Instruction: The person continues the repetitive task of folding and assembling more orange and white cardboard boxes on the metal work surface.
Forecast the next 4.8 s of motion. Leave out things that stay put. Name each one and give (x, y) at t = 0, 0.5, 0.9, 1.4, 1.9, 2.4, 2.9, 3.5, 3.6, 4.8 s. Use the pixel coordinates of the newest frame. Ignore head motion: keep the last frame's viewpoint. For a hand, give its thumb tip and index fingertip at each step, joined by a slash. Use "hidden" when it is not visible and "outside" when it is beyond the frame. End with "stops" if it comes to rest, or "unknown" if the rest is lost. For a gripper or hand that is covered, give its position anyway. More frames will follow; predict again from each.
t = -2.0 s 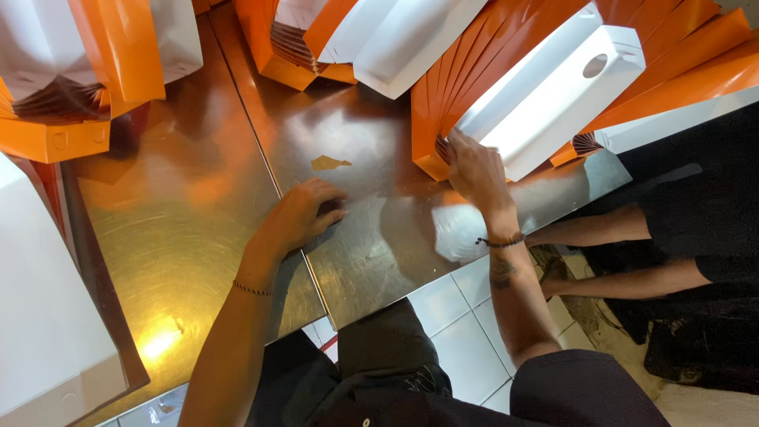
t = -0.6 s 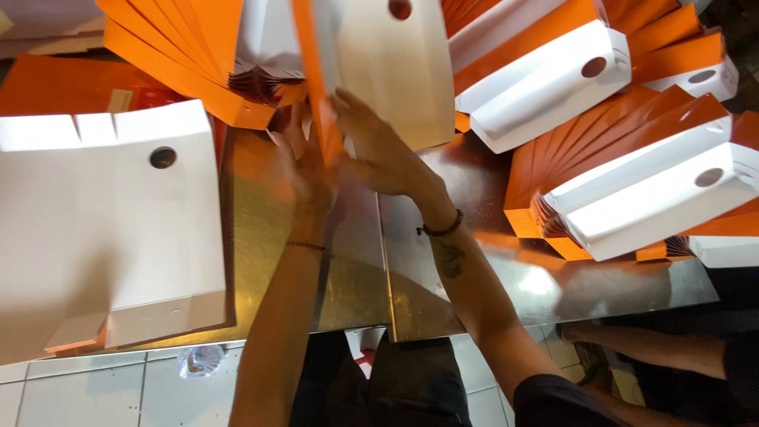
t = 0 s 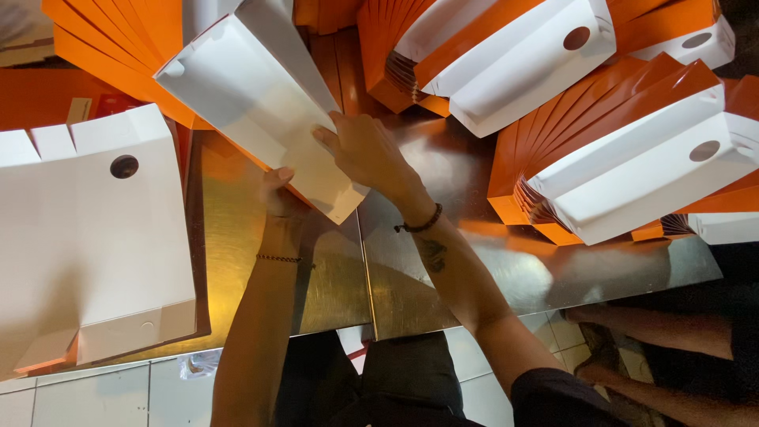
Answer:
folded orange and white box: (261, 107) (276, 101) (300, 50) outside (236, 19) stops
folded orange and white box: (516, 57) (516, 57) (516, 57) (516, 57) (516, 57) (515, 58) (525, 47) (559, 44) (533, 27) (493, 41)
left hand: (294, 161)/(293, 129) (242, 131)/(271, 108) (255, 129)/(215, 140) (205, 116)/(159, 127) (217, 120)/(196, 134) (236, 123)/(212, 125) (236, 127)/(219, 132) (236, 127)/(204, 139) (237, 127)/(204, 139) (243, 112)/(209, 126)
right hand: (314, 136)/(327, 130) (342, 233)/(313, 192) (332, 111)/(334, 142) (221, 56)/outside (274, 72)/(253, 67) (424, 104)/(423, 85) (442, 75)/(421, 83) (459, 61)/(440, 51) (441, 52)/(418, 4) (388, 114)/(384, 66)

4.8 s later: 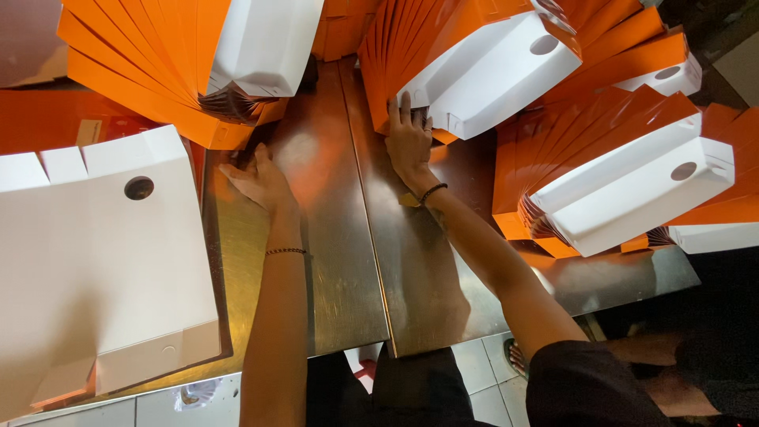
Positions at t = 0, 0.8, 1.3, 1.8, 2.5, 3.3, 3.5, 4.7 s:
folded orange and white box: (266, 44) (266, 44) (266, 44) (256, 44) (472, 94) (458, 80) (458, 80) (441, 62)
fanned stack of nested orange boxes: (187, 65) (187, 65) (187, 65) (171, 66) (411, 99) (404, 78) (403, 78) (394, 69)
folded orange and white box: (498, 71) (509, 51) (551, 49) stops
fanned stack of nested orange boxes: (457, 62) (475, 43) (535, 51) stops
left hand: (262, 133)/(226, 147) (259, 145)/(227, 152) (234, 149)/(242, 159) (249, 158)/(243, 137) (276, 154)/(276, 132) (307, 169)/(316, 154) (308, 169)/(317, 154) (332, 198)/(326, 181)
right hand: (395, 135)/(394, 91) (403, 112)/(420, 62) (218, 169)/(210, 66) (207, 144)/(190, 98) (405, 201)/(387, 178) (377, 166)/(373, 137) (377, 167)/(374, 138) (342, 183)/(367, 134)

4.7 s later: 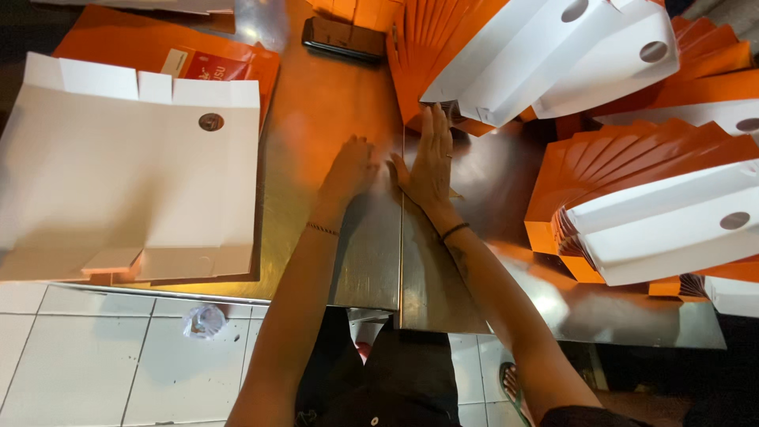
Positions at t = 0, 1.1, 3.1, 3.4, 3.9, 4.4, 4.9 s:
folded orange and white box: (516, 57) (558, 65) stops
fanned stack of nested orange boxes: (468, 57) (519, 63) stops
Pie Susu box blank: (133, 168) (128, 163) hidden outside (351, 130) (343, 120) (369, 143)
pile of flat white box blanks: (135, 174) (135, 174) (162, 162) (179, 167) stops
left hand: (378, 168)/(375, 152) (218, 222)/(209, 236) unknown
right hand: (391, 157)/(427, 113) (372, 223)/(372, 189) (285, 227)/(271, 228) (305, 249)/(328, 169) (394, 202)/(396, 179) (421, 185)/(416, 174) (452, 160)/(457, 162)

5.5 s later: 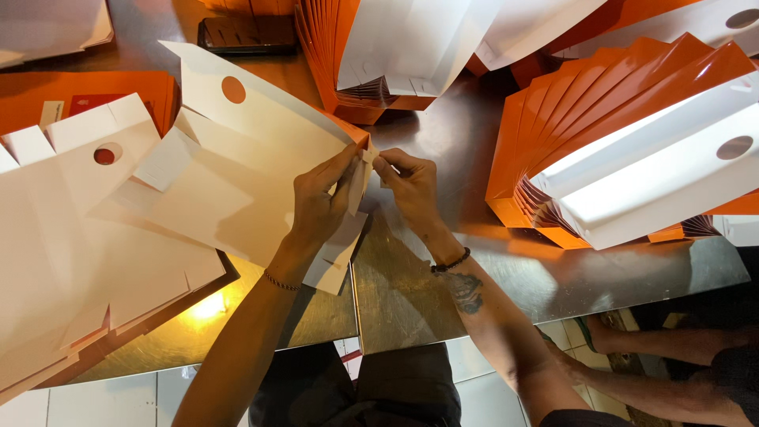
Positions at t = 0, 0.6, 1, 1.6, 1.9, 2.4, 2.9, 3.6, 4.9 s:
Pie Susu box blank: (249, 172) (251, 183) (249, 184) (271, 152) (273, 133) (276, 143) (274, 117) (240, 144) (259, 116)
left hand: (355, 167)/(362, 149) (351, 161)/(362, 156) (364, 172)/(368, 168) (356, 187)/(359, 183) (351, 162)/(343, 166) (348, 196)/(356, 190) (341, 162)/(334, 156) (327, 164)/(334, 165) (356, 193)/(355, 170)
right hand: (374, 164)/(370, 169) (374, 165)/(374, 168) (365, 184)/(375, 181) (364, 179)/(380, 155) (342, 204)/(352, 152) (377, 180)/(371, 151) (346, 201)/(352, 165) (385, 156)/(383, 162) (370, 167)/(372, 164)

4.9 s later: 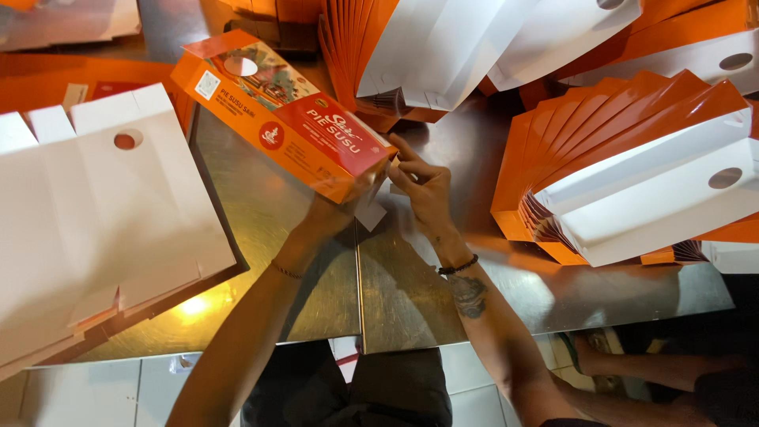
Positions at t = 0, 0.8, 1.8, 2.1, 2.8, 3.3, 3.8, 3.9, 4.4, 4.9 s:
Pie Susu box blank: (285, 116) (294, 106) (274, 101) (276, 106) (270, 119) (295, 132) (291, 139) (287, 146) (352, 134) (319, 78)
left hand: (369, 197)/(370, 176) (373, 202)/(376, 179) (376, 183)/(378, 187) (378, 185)/(377, 182) (353, 190)/(357, 170) (383, 173)/(367, 154) (367, 187)/(357, 164) (357, 191)/(350, 176) (312, 158)/(291, 128) (403, 183)/(379, 186)
right hand: (387, 173)/(388, 170) (367, 198)/(388, 141) (381, 192)/(416, 142) (385, 180)/(394, 166) (397, 166)/(393, 172) (395, 169)/(397, 172) (371, 194)/(380, 186) (368, 194)/(381, 183) (449, 165)/(448, 147) (371, 217)/(391, 140)

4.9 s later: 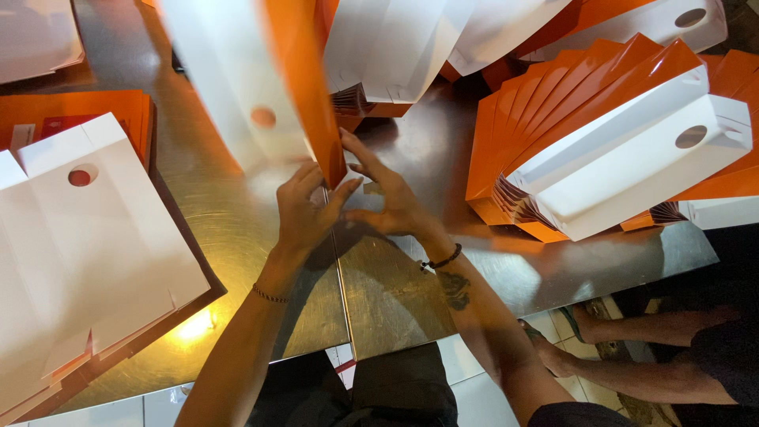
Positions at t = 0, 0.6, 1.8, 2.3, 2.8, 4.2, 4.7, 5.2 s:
Pie Susu box blank: (261, 89) (281, 163) (268, 168) (273, 168) (267, 176) (282, 191) (278, 188) (260, 172)
left hand: (366, 184)/(342, 191) (351, 186)/(353, 176) (334, 182)/(344, 167) (337, 189)/(348, 168) (343, 183)/(346, 176) (345, 198)/(354, 176) (348, 200)/(351, 188) (338, 199)/(343, 182)
right hand: (338, 223)/(345, 143) (344, 197)/(345, 147) (356, 176)/(350, 176) (351, 183)/(350, 183) (351, 191)/(357, 183) (345, 210)/(352, 162) (345, 191)/(359, 154) (332, 203)/(343, 156)

